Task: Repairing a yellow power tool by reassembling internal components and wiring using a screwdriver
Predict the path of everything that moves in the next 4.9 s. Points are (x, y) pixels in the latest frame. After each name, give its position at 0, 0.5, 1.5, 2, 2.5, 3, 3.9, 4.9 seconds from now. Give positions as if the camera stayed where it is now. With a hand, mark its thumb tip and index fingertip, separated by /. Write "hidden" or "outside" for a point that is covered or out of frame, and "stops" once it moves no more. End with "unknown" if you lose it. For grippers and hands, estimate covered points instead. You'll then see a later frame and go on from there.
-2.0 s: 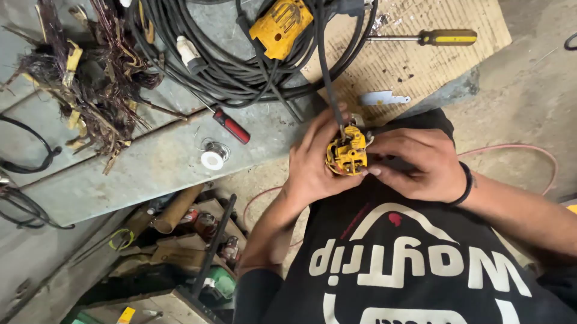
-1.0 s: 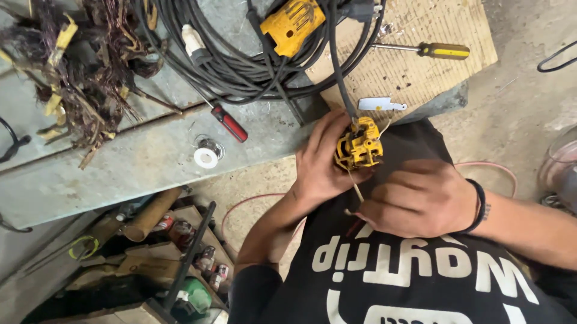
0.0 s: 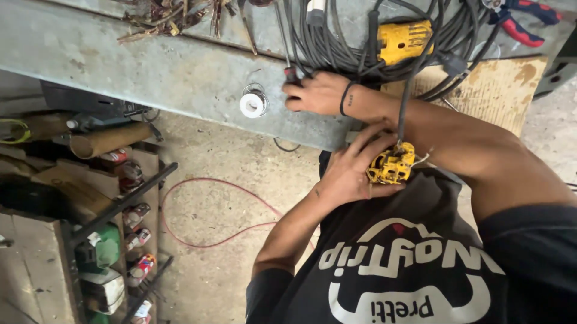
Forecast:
yellow angle grinder with black cord: (391, 165) (413, 159) (428, 152) stops
red and black handled screwdriver: (290, 72) (467, 99) (510, 202) (532, 255) (576, 251) outside outside (558, 253)
left hand: (405, 185)/(397, 136) (416, 182)/(418, 131) (438, 172)/(431, 127) (437, 164)/(431, 122) (433, 166)/(429, 125) stops
right hand: (295, 104)/(292, 102) (486, 104)/(500, 79) unknown

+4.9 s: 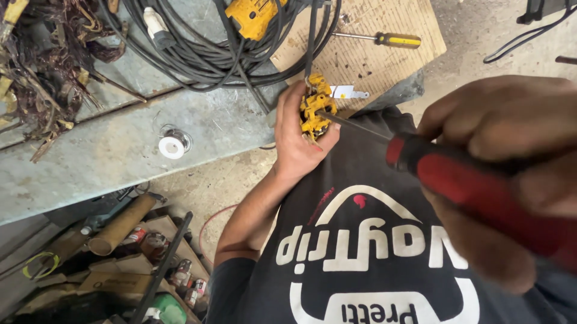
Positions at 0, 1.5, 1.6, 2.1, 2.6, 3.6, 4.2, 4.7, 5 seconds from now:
yellow angle grinder with black cord: (316, 109) (322, 109) (321, 110) (320, 109) (312, 118) (312, 122) (308, 116) (315, 111) (314, 111)
red and black handled screwdriver: (433, 168) (443, 160) (441, 165) (423, 189) (388, 116) (359, 57) stops
left hand: (335, 120)/(303, 84) (341, 125)/(307, 85) (340, 124)/(307, 86) (341, 122)/(305, 85) (335, 134)/(301, 96) (324, 154)/(306, 96) (331, 153)/(306, 91) (330, 140)/(310, 89) (332, 141)/(309, 90)
right hand: (494, 283)/(538, 198) (520, 287)/(554, 167) (514, 292)/(543, 179) outside/(500, 214) unknown

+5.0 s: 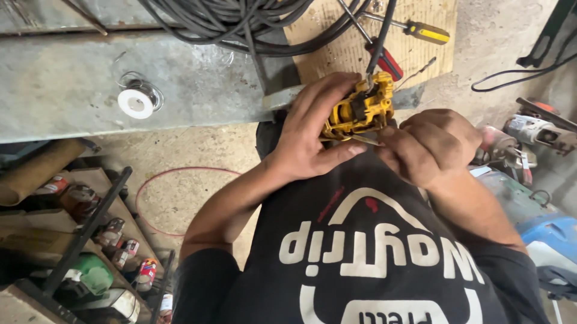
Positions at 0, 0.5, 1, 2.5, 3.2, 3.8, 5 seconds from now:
left hand: (363, 147)/(351, 82) (361, 147)/(350, 82) (360, 140)/(356, 82) (396, 137)/(367, 74) (393, 132)/(367, 75) (389, 130)/(364, 80) (380, 130)/(362, 83)
right hand: (379, 145)/(394, 127) (388, 142)/(392, 126) (391, 144)/(393, 119) (404, 114)/(419, 115) (400, 111)/(414, 111) (405, 110)/(408, 113) (404, 115)/(414, 115)

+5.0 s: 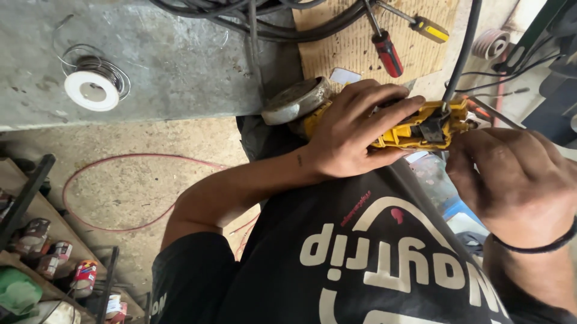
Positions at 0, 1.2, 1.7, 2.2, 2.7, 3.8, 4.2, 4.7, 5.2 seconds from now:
yellow angle grinder with black cord: (379, 121) (379, 120) (384, 125) (388, 123) (388, 119) (409, 130) (412, 129) (407, 142) (390, 160)
left hand: (411, 144)/(413, 100) (411, 148)/(416, 103) (408, 150)/(412, 107) (412, 151)/(413, 104) (413, 149)/(416, 104) (414, 155)/(416, 106) (411, 154)/(417, 105) (414, 177)/(413, 116) (398, 200)/(404, 139)
right hand: (454, 136)/(467, 137) (458, 149)/(464, 141) (458, 150)/(461, 149) (455, 145)/(466, 143) (461, 146)/(464, 141) (450, 162)/(464, 157) (448, 151)/(469, 133) (445, 180)/(453, 164) (430, 211)/(428, 192)

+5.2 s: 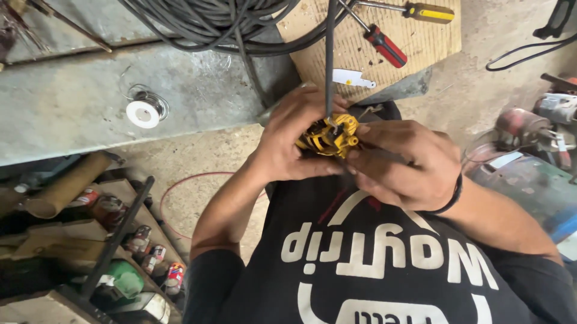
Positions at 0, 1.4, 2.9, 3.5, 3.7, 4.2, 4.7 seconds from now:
yellow angle grinder with black cord: (328, 133) (315, 136) (312, 134) (306, 130) (315, 127) (312, 120) (309, 108)
left hand: (342, 171)/(340, 113) (333, 173)/(332, 113) (309, 173)/(341, 122) (292, 172)/(324, 119) (303, 169)/(331, 130) (306, 165)/(330, 127) (301, 139)/(318, 123)
right hand: (355, 174)/(354, 156) (371, 165)/(365, 161) (351, 135)/(349, 129) (383, 170)/(371, 167) (378, 168)/(371, 166) (358, 148)/(342, 148) (354, 139)/(341, 141)

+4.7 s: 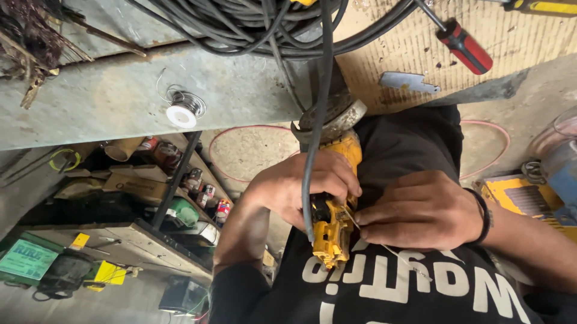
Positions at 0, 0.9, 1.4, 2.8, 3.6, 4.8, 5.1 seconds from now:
yellow angle grinder with black cord: (334, 191) (339, 205) (340, 219) (340, 232) (343, 220) (358, 216) (355, 207)
left hand: (318, 239)/(342, 204) (325, 239)/(344, 199) (327, 254)/(346, 201) (337, 263)/(367, 220) (342, 248)/(366, 202) (363, 246)/(370, 205) (349, 251)/(360, 211)
right hand: (376, 240)/(363, 235) (378, 248)/(365, 237) (369, 255)/(360, 239) (439, 202)/(430, 186) (386, 263)/(371, 248) (399, 273)/(410, 266) (401, 298)/(398, 277)

